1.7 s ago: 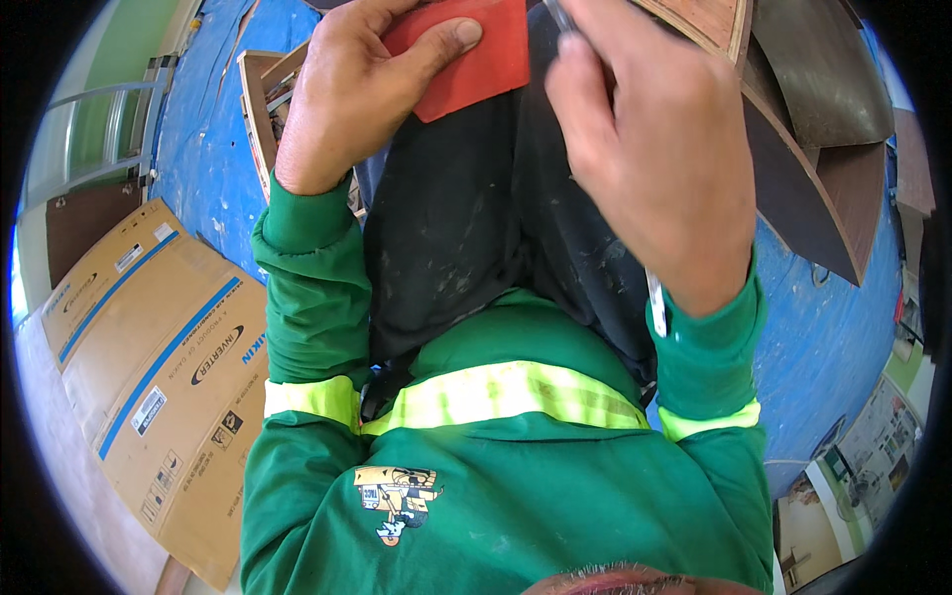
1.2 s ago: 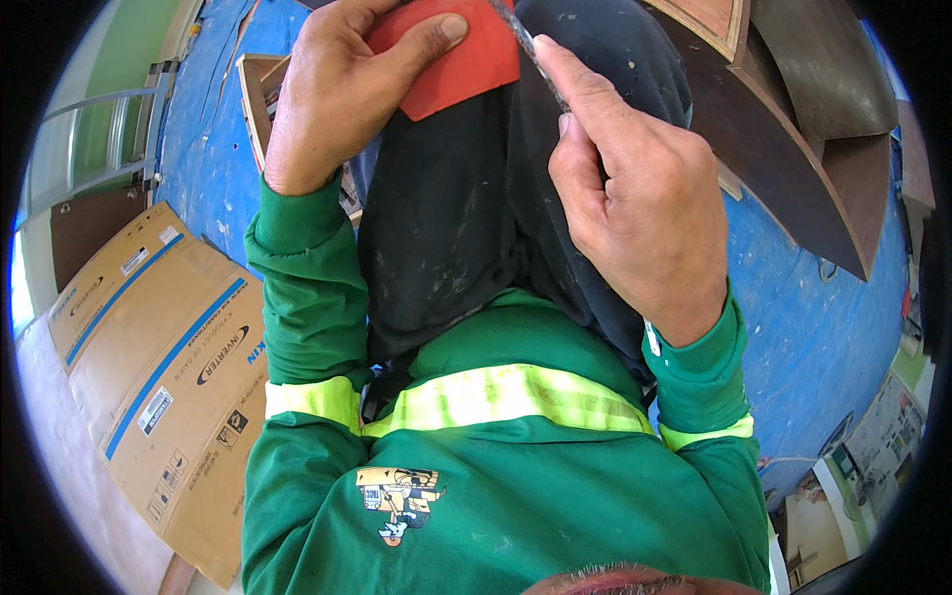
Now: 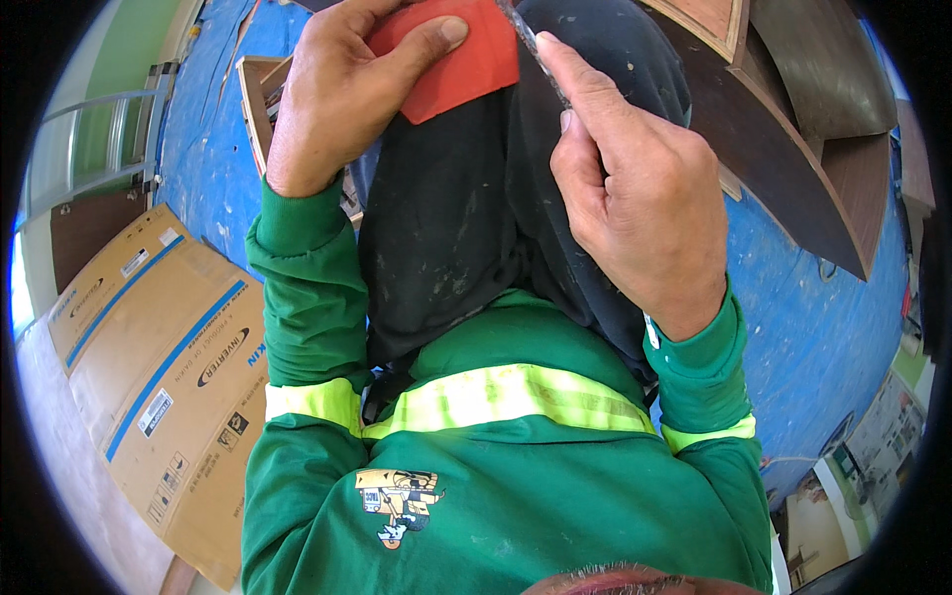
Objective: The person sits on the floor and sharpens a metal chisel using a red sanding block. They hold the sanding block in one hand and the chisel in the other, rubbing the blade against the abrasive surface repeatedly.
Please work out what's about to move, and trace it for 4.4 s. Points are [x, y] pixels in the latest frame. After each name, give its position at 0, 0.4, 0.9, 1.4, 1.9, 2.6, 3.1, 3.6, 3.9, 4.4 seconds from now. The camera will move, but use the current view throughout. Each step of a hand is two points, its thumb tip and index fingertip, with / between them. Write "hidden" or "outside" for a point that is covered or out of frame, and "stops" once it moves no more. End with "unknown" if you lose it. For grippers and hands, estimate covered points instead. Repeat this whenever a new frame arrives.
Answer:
slim metal chisel or file: [531, 43] [531, 46] [512, 25] [537, 20] [526, 42] [538, 28] [534, 45] [548, 29] [558, 18] [538, 50]
right hand: [577, 123]/[540, 37] [579, 122]/[538, 40] [556, 116]/[524, 31] [550, 65]/outside [574, 118]/[539, 39] [572, 90]/[550, 12] [576, 119]/[544, 37] [529, 31]/outside [579, 51]/outside [587, 128]/[550, 48]

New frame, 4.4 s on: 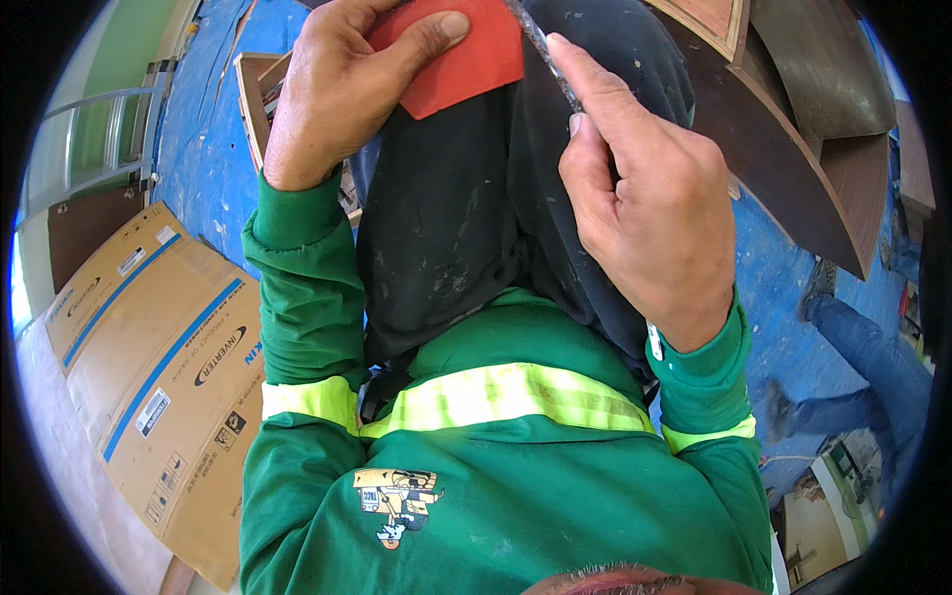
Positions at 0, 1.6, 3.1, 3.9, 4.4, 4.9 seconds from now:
slim metal chisel or file: [541, 46] hidden [553, 40] [555, 48] [557, 50] [513, 5]
left hand: [484, 9]/outside [464, 33]/outside [505, 11]/[504, 10] [510, 7]/[500, 11] [509, 7]/[501, 9] [503, 13]/[496, 11]
right hand: [589, 124]/[553, 43] outside [605, 122]/[561, 42] [610, 130]/[565, 51] [610, 132]/[564, 56] [577, 81]/[521, 3]

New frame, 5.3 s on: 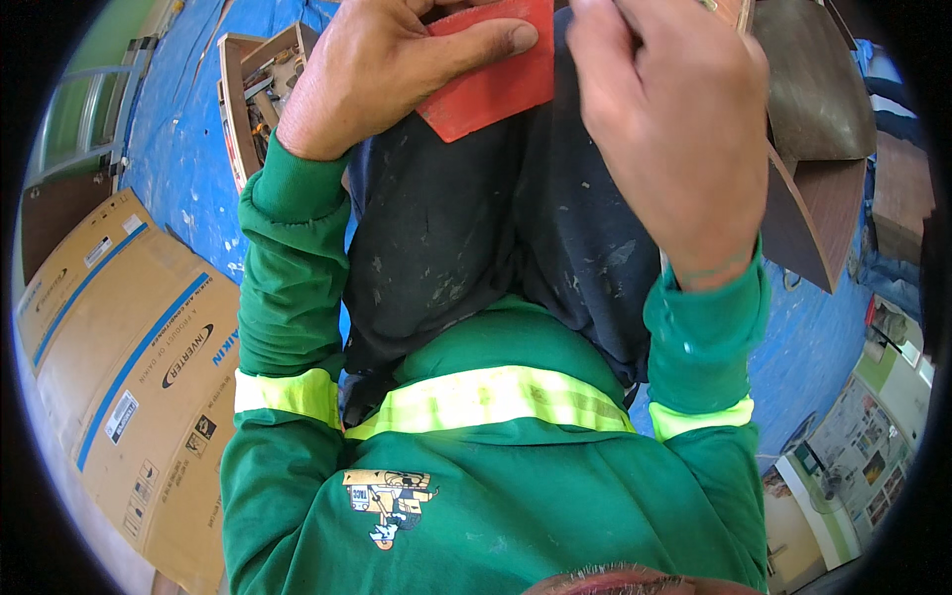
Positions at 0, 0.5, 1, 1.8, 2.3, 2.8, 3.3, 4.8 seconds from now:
slim metal chisel or file: [563, 34] [575, 53] [573, 58] [600, 48] [568, 53] [573, 54] [579, 55] [569, 48]
right hand: outside [613, 138]/[589, 61] [612, 142]/[588, 66] [623, 66]/outside [607, 129]/[579, 52] [573, 19]/outside [611, 134]/[582, 49] [606, 136]/[586, 53]

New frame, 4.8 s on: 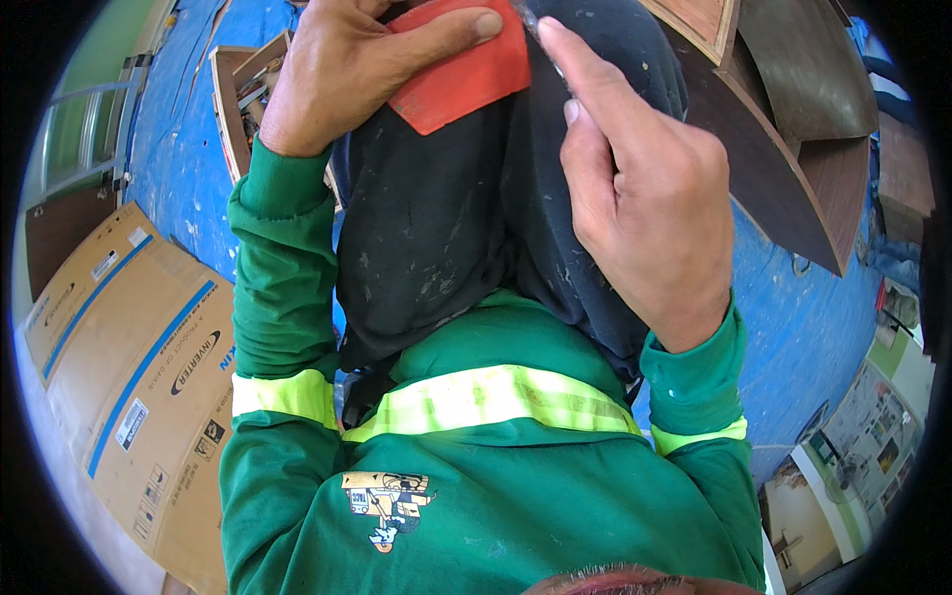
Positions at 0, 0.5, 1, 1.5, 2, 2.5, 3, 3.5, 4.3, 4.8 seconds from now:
slim metal chisel or file: [533, 27] [544, 35] [554, 43] [532, 14] [574, 11] [547, 44] [555, 51] [539, 29] [554, 43] [554, 48]
right hand: [582, 114]/[549, 29] outside [604, 124]/[568, 45] [577, 105]/[546, 21] [578, 37]/outside [599, 128]/[564, 51] [607, 137]/[572, 57] [595, 113]/[558, 34] [606, 126]/[571, 44] [604, 133]/[572, 53]

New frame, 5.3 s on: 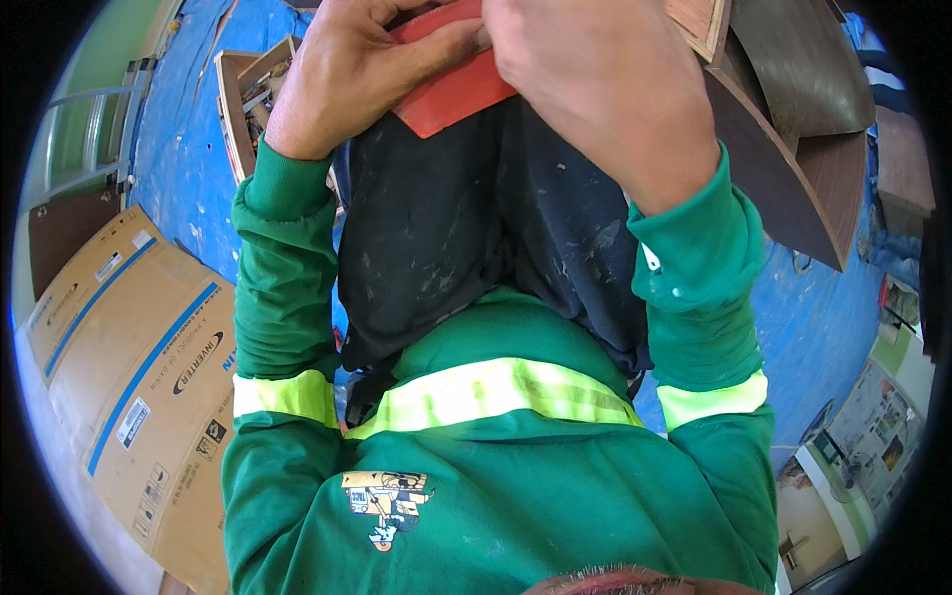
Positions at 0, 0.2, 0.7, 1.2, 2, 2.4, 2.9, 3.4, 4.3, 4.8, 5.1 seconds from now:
slim metal chisel or file: [549, 33] [550, 27] [540, 40] [541, 41] [542, 41] [544, 41] [546, 41] [549, 44] [559, 49] [564, 60] [559, 53]
right hand: outside [558, 54]/outside [590, 117]/[553, 40] [551, 36]/outside [590, 120]/[559, 45] [546, 31]/outside [598, 117]/[564, 42] [599, 130]/[561, 47] [606, 131]/[576, 56] [614, 142]/[580, 69] [608, 143]/[570, 63]

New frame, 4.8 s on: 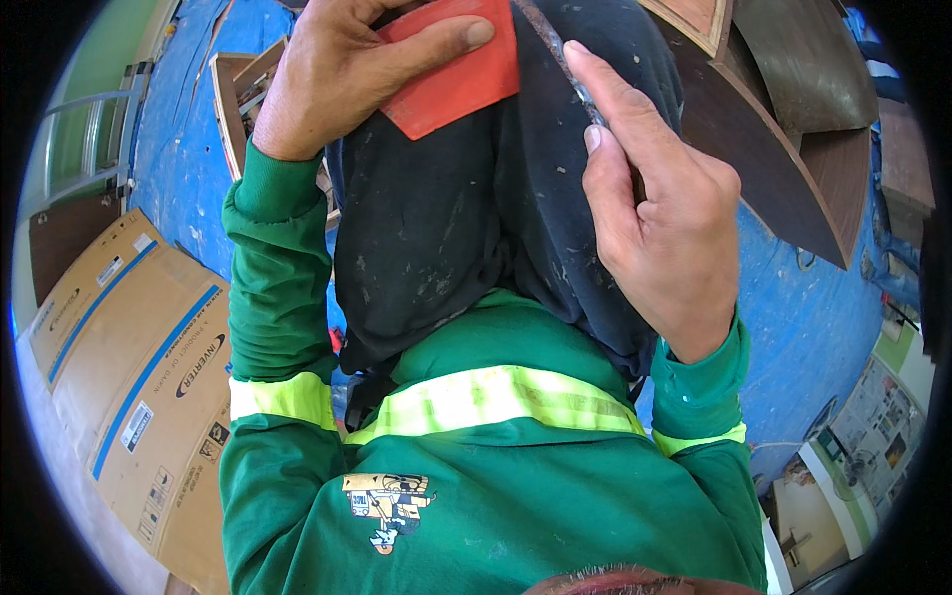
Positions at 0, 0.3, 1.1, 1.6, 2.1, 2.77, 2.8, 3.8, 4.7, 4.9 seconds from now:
slim metal chisel or file: [561, 55] [556, 48] [544, 31] [520, 4] [571, 25] [538, 40] [530, 36] [554, 55] [566, 33] [557, 37]
right hand: [615, 140]/[578, 64] [609, 142]/[568, 58] [589, 109]/[558, 25] [575, 80]/[540, 3] [591, 68]/outside [593, 123]/[550, 41] [587, 118]/[543, 33] [603, 147]/[568, 65] [607, 110]/[579, 29] [606, 124]/[577, 43]

